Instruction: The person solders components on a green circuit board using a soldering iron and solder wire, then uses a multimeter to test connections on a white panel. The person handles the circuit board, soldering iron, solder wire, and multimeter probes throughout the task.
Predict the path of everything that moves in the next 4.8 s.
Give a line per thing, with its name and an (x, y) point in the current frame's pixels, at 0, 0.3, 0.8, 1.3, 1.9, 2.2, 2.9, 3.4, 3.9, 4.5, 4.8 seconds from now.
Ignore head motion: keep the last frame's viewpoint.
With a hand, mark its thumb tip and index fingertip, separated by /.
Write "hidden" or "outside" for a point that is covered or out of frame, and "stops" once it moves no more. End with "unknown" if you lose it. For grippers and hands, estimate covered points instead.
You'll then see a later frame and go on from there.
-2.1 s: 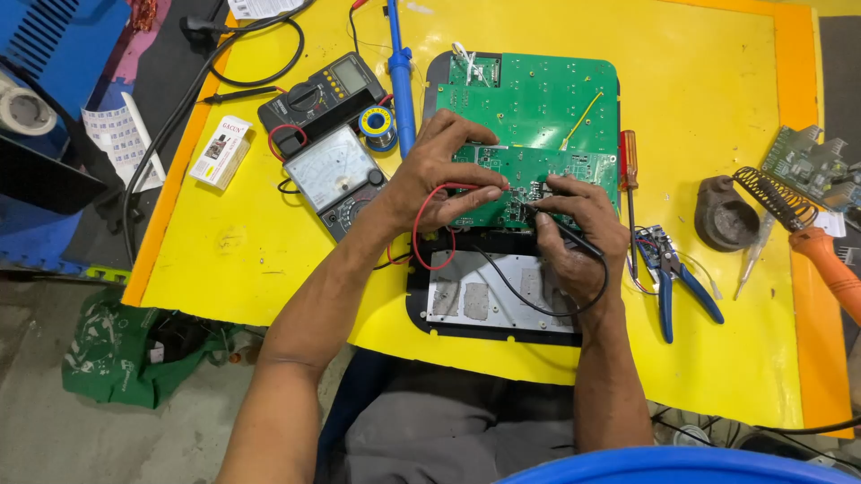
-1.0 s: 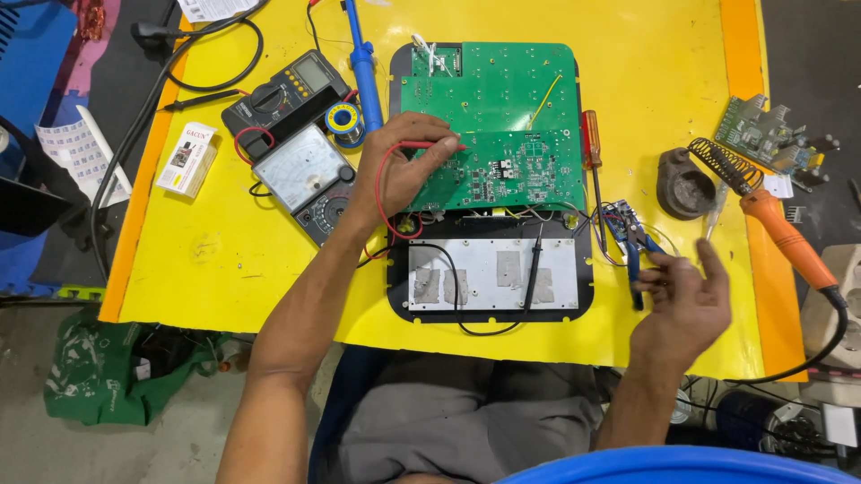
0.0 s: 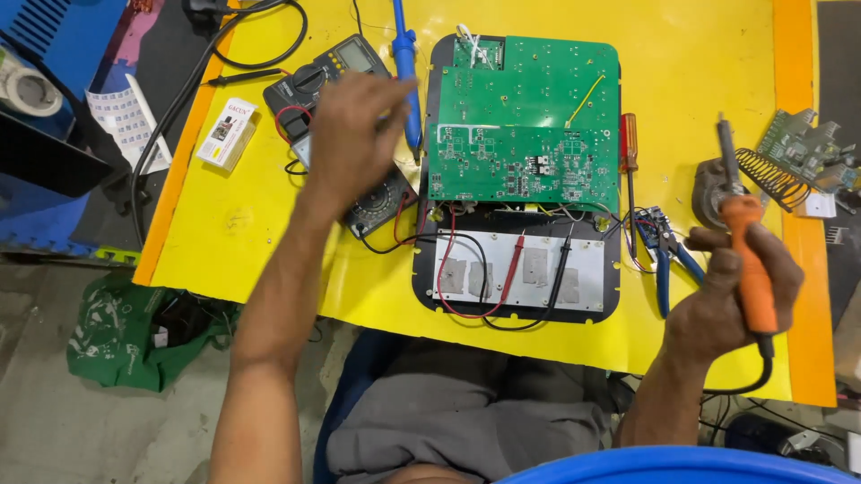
orange soldering iron: (741, 215) (644, 187) (646, 169) (681, 138) (664, 137) (669, 141) (579, 134) (621, 171) (576, 151) (669, 179) (634, 194)
thin solder wire strand: hidden hidden hidden hidden hidden hidden (487, 201) (408, 199) (539, 187) (497, 133) hidden
left hand: (410, 107)/(418, 83) (360, 15)/(346, 3) (370, 27)/(364, 16) (393, 18)/(394, 19) (400, 30)/(409, 14) (402, 60)/(428, 54) (449, 194)/(471, 206) (380, 193)/(399, 195) (532, 199)/(539, 180) (496, 135)/(489, 133) (491, 162)/(484, 168)
right hand: (731, 246)/(756, 232) (640, 217)/(654, 204) (631, 210)/(646, 189) (688, 177)/(691, 164) (666, 171)/(671, 164) (670, 176)/(676, 166) (500, 209)/(560, 163) (589, 210)/(595, 204) (547, 188)/(569, 182) (670, 208)/(688, 177) (631, 224)/(652, 205)

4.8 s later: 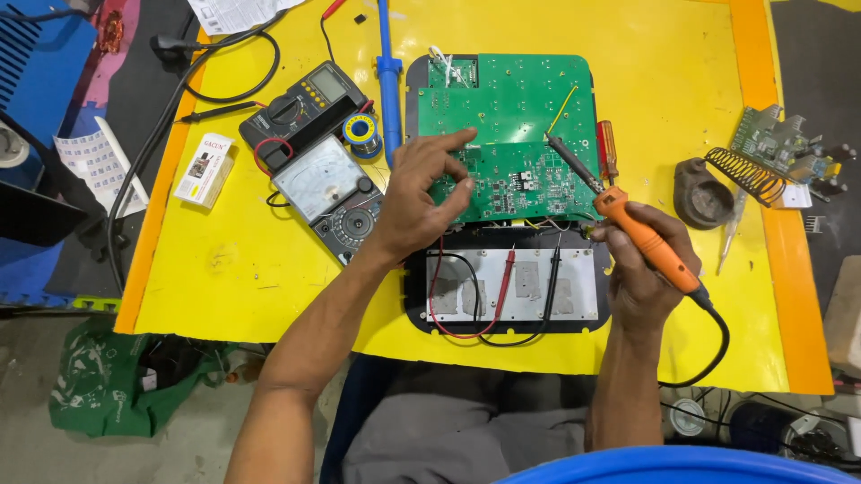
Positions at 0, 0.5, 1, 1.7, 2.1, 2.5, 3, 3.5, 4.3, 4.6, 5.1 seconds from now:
orange soldering iron: (613, 204) (581, 245) (574, 237) (575, 234) (576, 234) (574, 232) (568, 239) (579, 241) (568, 241) stops
left hand: (468, 180)/(462, 187) (474, 198)/(466, 206) (474, 194)/(467, 204) stops
right hand: (613, 231)/(632, 210) (591, 257)/(600, 249) (589, 248)/(592, 241) (593, 246)/(595, 238) (595, 248)/(596, 240) (593, 243)/(596, 235) (578, 249)/(585, 244) (594, 253)/(596, 245) (576, 255)/(585, 246) (572, 255)/(580, 247) (578, 252)/(585, 243)

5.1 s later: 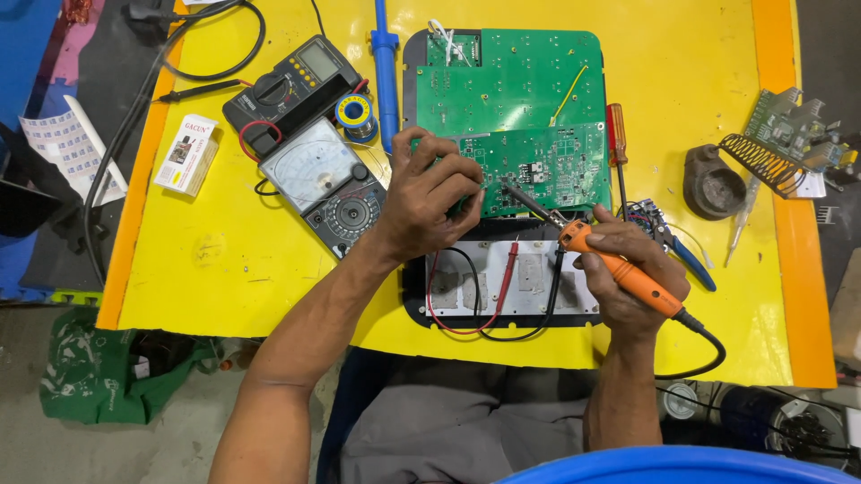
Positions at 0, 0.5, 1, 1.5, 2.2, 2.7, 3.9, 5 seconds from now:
orange soldering iron: (577, 237) (581, 238) (583, 233) (578, 236) (579, 238) (582, 236) (603, 200) (599, 199)
right hand: (588, 252)/(595, 242) (597, 253)/(600, 243) (602, 250)/(605, 238) (592, 252)/(599, 243) (596, 252)/(601, 241) (598, 253)/(603, 240) (631, 193)/(630, 193) (631, 193)/(628, 197)

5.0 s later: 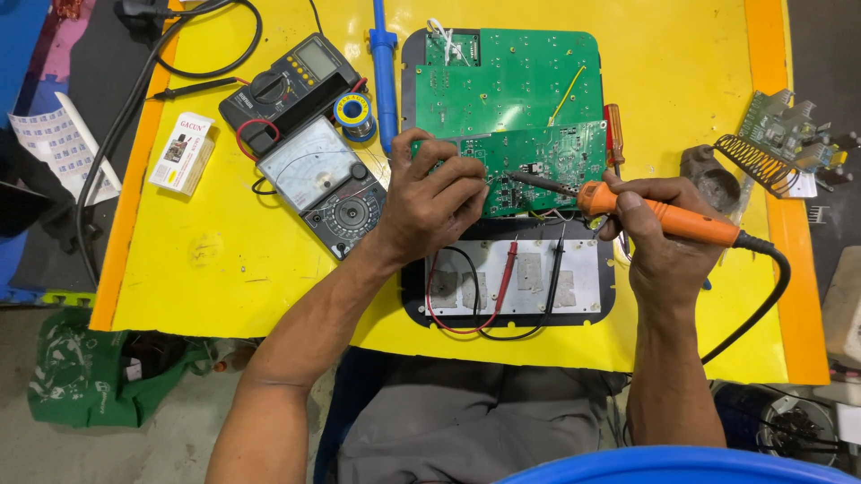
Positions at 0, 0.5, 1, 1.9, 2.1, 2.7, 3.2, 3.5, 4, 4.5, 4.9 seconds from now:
orange soldering iron: (597, 199) (594, 200) (601, 204) (604, 203) (595, 204) (597, 205) (592, 203) (591, 204) (584, 227) (560, 250) (552, 255)
thin solder wire strand: (336, 155) (334, 156) (340, 205) (339, 205) (338, 205) (340, 205) stops
right hand: (629, 193)/(625, 197) (622, 194)/(619, 194) (629, 198)/(626, 202) (634, 198)/(630, 200) (627, 198)/(623, 202) (626, 199)/(623, 203) (620, 198)/(619, 202) (617, 199)/(616, 202) (606, 232)/(607, 222) (554, 274)/(557, 265) (548, 277)/(544, 273)

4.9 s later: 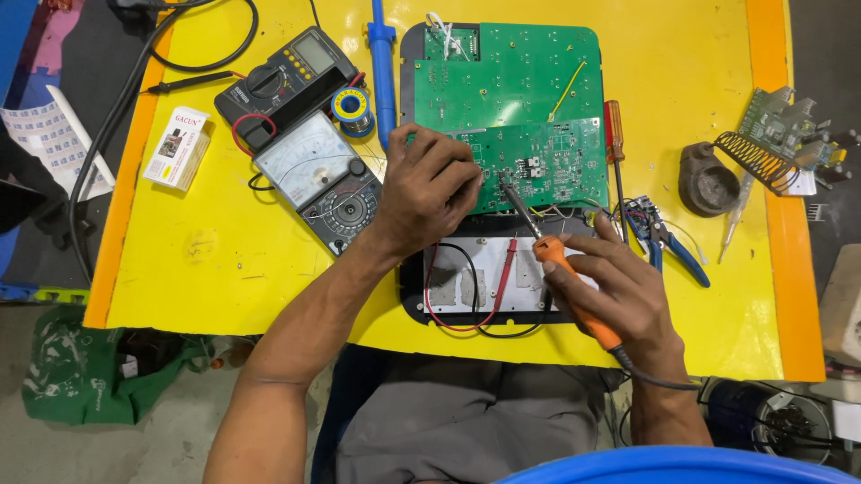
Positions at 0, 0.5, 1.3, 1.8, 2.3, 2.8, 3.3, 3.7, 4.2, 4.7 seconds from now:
orange soldering iron: (552, 253) (572, 238) (577, 239) (576, 240) (575, 239) (576, 240) (589, 225) (605, 203) (612, 193) (603, 193)
right hand: (547, 276)/(543, 271) (575, 258)/(581, 245) (582, 257)/(589, 245) (583, 256)/(593, 246) (586, 256)/(594, 247) (585, 256)/(594, 245) (601, 238)/(610, 226) (628, 203)/(626, 195) (638, 189)/(634, 184) (628, 189)/(622, 182)

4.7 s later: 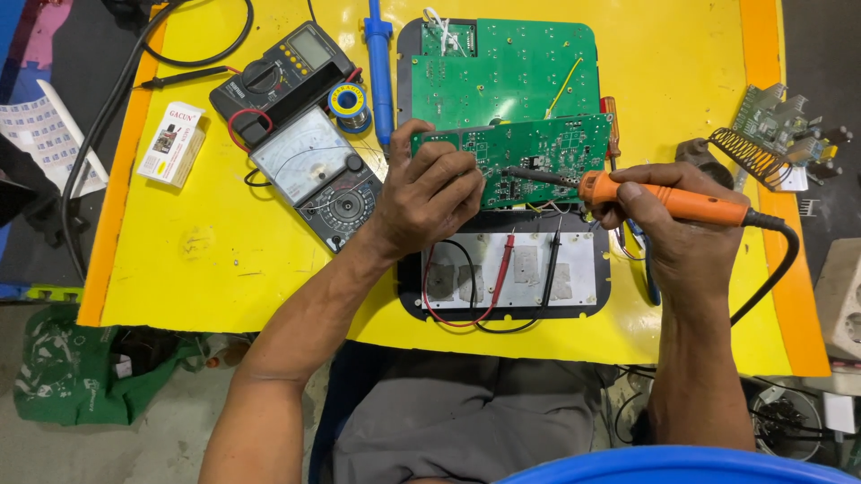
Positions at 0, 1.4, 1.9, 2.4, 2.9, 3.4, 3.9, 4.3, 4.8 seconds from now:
orange soldering iron: (600, 188) (580, 223) (553, 245) (541, 249) (543, 248) (536, 252) (568, 248) (594, 210) (602, 187)
right hand: (625, 184)/(619, 177) (592, 241)/(600, 227) (550, 267)/(542, 259) (538, 271)/(525, 265) (539, 271)/(528, 262) (531, 274)/(518, 268) (559, 273)/(566, 261) (616, 214)/(615, 204) (630, 188)/(622, 180)

